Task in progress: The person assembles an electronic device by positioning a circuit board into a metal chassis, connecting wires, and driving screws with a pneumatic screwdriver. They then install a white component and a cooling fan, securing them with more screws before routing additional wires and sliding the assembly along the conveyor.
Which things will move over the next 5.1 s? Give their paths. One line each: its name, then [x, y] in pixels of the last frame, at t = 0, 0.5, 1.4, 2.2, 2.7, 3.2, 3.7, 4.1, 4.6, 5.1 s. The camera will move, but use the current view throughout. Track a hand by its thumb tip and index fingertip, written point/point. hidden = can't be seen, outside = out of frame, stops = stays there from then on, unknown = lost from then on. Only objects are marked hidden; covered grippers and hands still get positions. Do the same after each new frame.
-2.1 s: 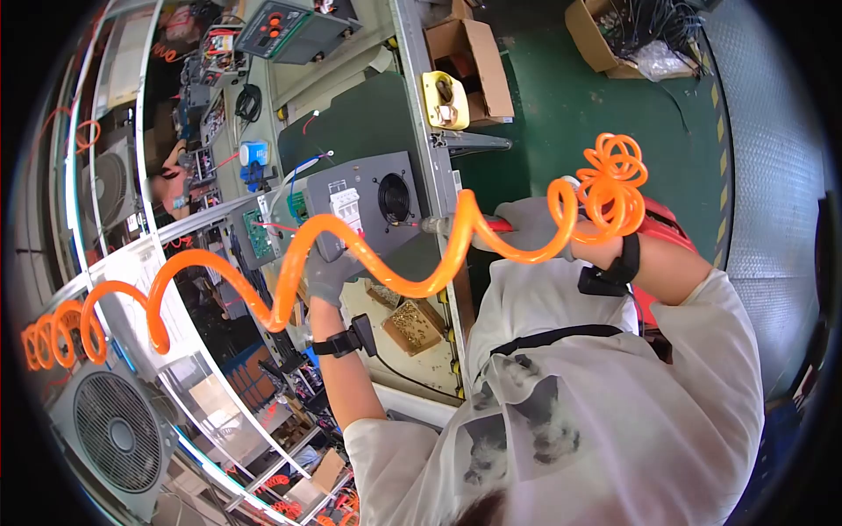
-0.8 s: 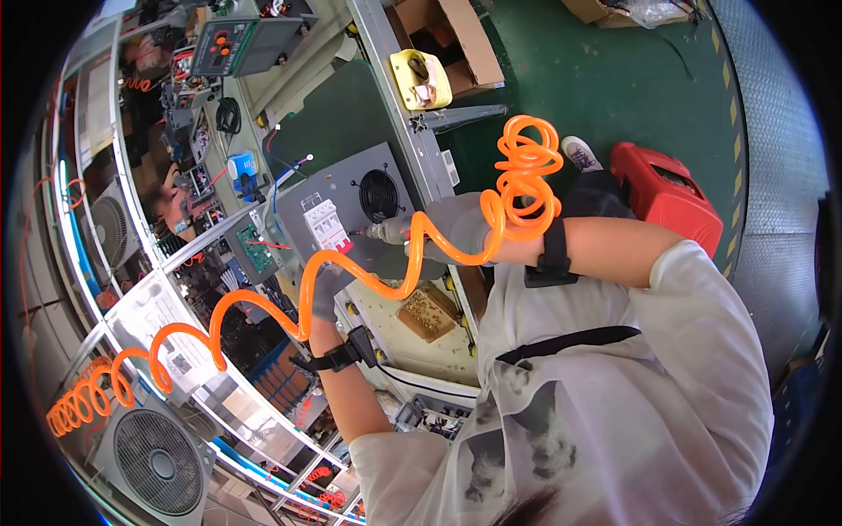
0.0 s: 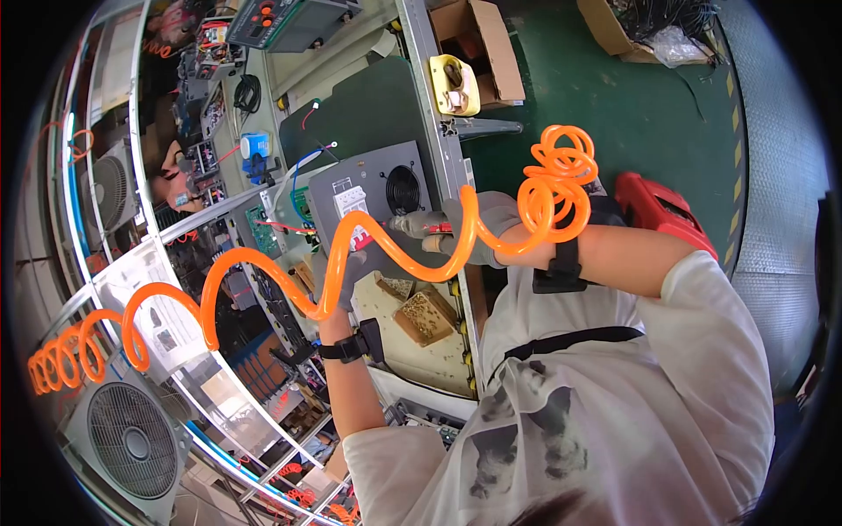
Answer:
grey metal chassis with green circuit board: [349, 206] [337, 211] [304, 241] [304, 241] [304, 241] [304, 233] [303, 233] [297, 238] [297, 236] [292, 241]
red and grey pneumatic screwdriver: [435, 226] [439, 228] [452, 294] [451, 307] [450, 304] [410, 252] [404, 255] [395, 251] [394, 252] [490, 229]
left hand: [362, 251]/[346, 237] [357, 246]/[340, 226] [387, 307]/[374, 294] [375, 304]/[371, 293] [369, 302]/[362, 287] [353, 245]/[326, 235] [353, 244]/[330, 238] [351, 248]/[324, 240] [353, 244]/[325, 234] [347, 233]/[341, 233]
right hand: [433, 257]/[439, 236] [434, 258]/[444, 234] [464, 332]/[492, 286] [464, 348]/[486, 298] [457, 341]/[483, 295] [421, 286]/[452, 255] [411, 291]/[448, 255] [404, 288]/[441, 251] [405, 291]/[438, 252] [509, 269]/[521, 225]

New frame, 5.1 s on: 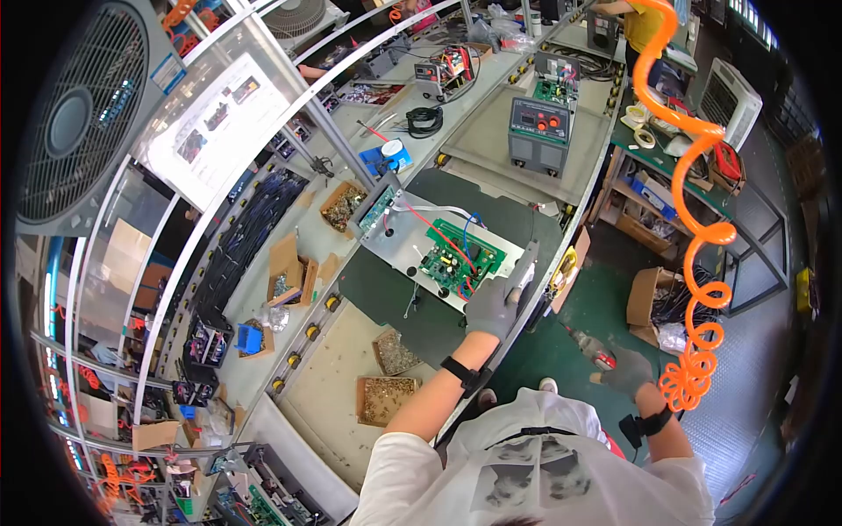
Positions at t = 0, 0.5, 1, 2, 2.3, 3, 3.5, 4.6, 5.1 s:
grey metal chassis with green circuit board: [449, 251] [444, 252] [443, 242] [431, 254] [425, 257] [418, 258] [419, 256] [413, 268] [412, 269]
red and grey pneumatic screwdriver: [595, 352] [587, 343] [563, 298] hidden hidden hidden hidden hidden hidden
left hand: [516, 291]/[503, 286] [517, 294]/[504, 287] [515, 296]/[505, 289] [481, 334]/[478, 324] [465, 318]/[468, 302] [452, 282]/[454, 269] [455, 289]/[455, 290] [473, 343]/[477, 326] [475, 342]/[475, 327]
right hand: [595, 378]/[608, 360] [585, 361]/[596, 348] [564, 306]/[566, 298] [518, 279]/[506, 265] [486, 277]/[480, 273] [480, 291]/[481, 289] [468, 285]/[464, 278] [481, 279]/[481, 277] [481, 275]/[484, 275]

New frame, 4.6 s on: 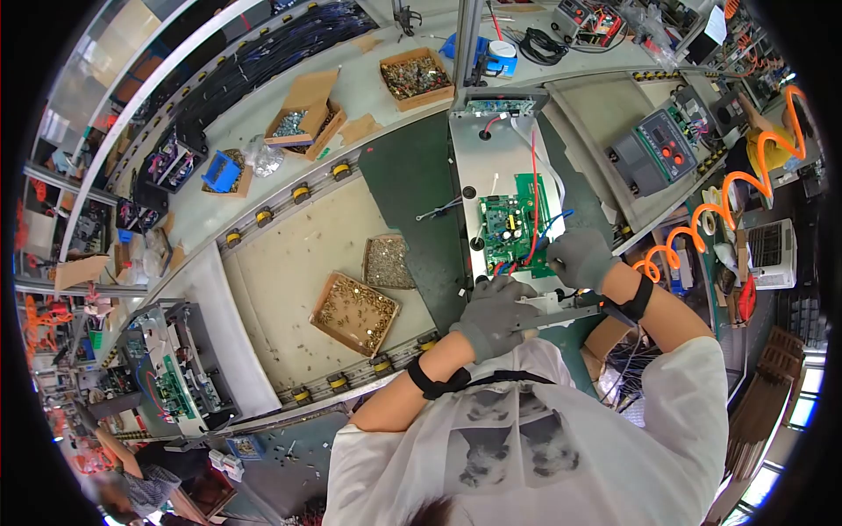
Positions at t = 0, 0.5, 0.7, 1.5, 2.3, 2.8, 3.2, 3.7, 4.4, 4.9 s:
thin black wire with white connector: hidden hidden hidden hidden hidden [454, 262] [455, 267] [457, 273] [412, 274] [423, 245]
left hand: [523, 334]/[537, 318] [527, 335]/[535, 318] [526, 335]/[535, 318] [460, 280]/[456, 285] [440, 246]/[432, 260] [451, 258]/[458, 254] [456, 269]/[452, 261] [465, 281]/[465, 265] [384, 285]/[399, 287] [422, 236]/[426, 230]
right hand: [559, 264]/[557, 261] [559, 259]/[558, 259] [557, 258]/[559, 258] [530, 307]/[531, 300] [534, 299]/[533, 292] stops

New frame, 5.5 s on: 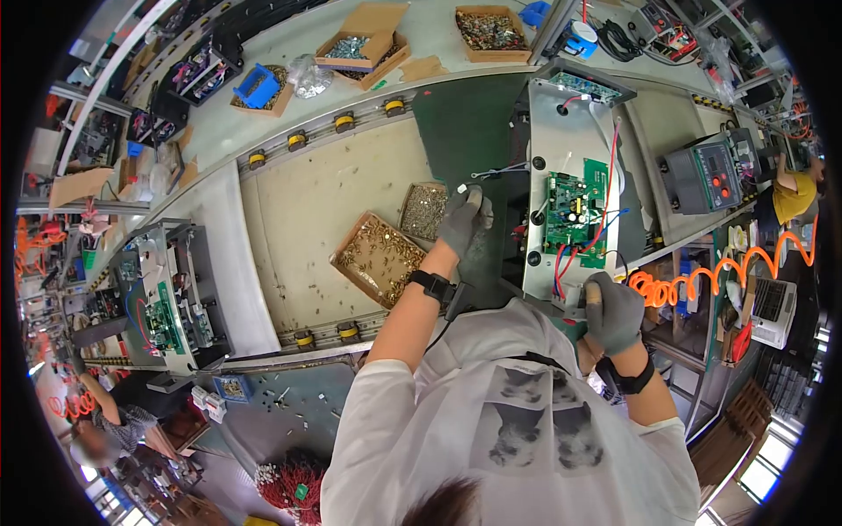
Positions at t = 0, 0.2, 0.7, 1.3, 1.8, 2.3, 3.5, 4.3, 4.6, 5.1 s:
thin black wire with white connector: [474, 197] [473, 202] [488, 194] [510, 207] [521, 207] stops
white ribbon cable: [614, 154] [614, 154] [614, 154] [600, 129] [596, 125] [602, 133] [605, 136] [599, 128] [603, 133] [608, 140]
left hand: [479, 189]/[486, 199] [478, 194]/[482, 191] [495, 197]/[501, 206] [520, 230]/[522, 222] [525, 225]/[528, 220] stops
right hand: [592, 290]/[594, 284] [592, 288]/[593, 285] [595, 285]/[596, 286] [568, 152]/[567, 148] [577, 156]/[573, 157] [585, 166]/[583, 164] [577, 172]/[577, 174] [584, 162]/[575, 158] [585, 171]/[582, 168] [583, 174]/[580, 172]

